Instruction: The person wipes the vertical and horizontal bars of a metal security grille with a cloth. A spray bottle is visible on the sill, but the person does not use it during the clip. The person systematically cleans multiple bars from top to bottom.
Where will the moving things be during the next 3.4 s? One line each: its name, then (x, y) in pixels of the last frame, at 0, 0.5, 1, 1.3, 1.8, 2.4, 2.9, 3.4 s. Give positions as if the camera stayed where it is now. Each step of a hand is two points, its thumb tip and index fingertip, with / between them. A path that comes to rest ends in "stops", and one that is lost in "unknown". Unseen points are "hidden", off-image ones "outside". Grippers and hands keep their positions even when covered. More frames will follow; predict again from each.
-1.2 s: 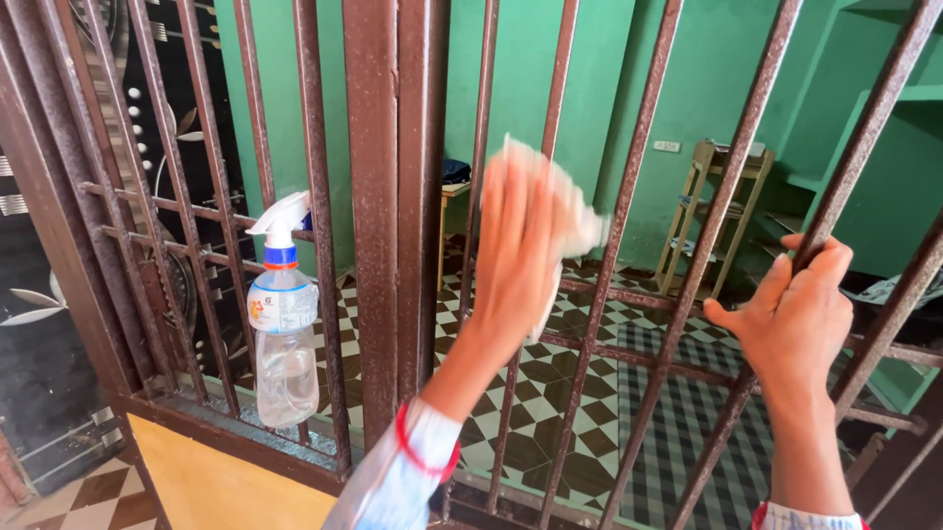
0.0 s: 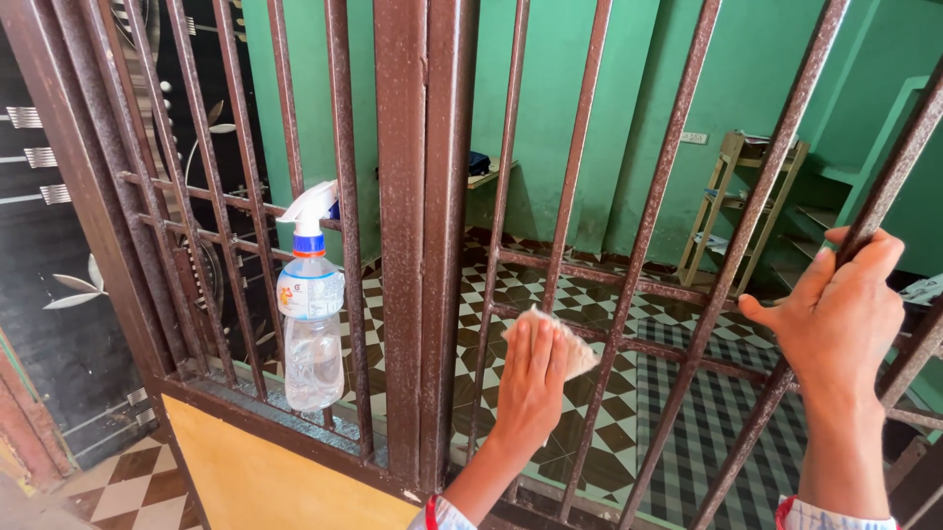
off-white cleaning cloth: (560, 347) (546, 398) (520, 196) (515, 233) (503, 299) (491, 401) (469, 328) (522, 298)
left hand: (552, 369)/(557, 333) (532, 402)/(536, 383) (523, 188)/(510, 153) (515, 222)/(511, 206) (504, 292)/(499, 272) (485, 406)/(477, 382) (498, 346)/(471, 310) (544, 329)/(535, 280)

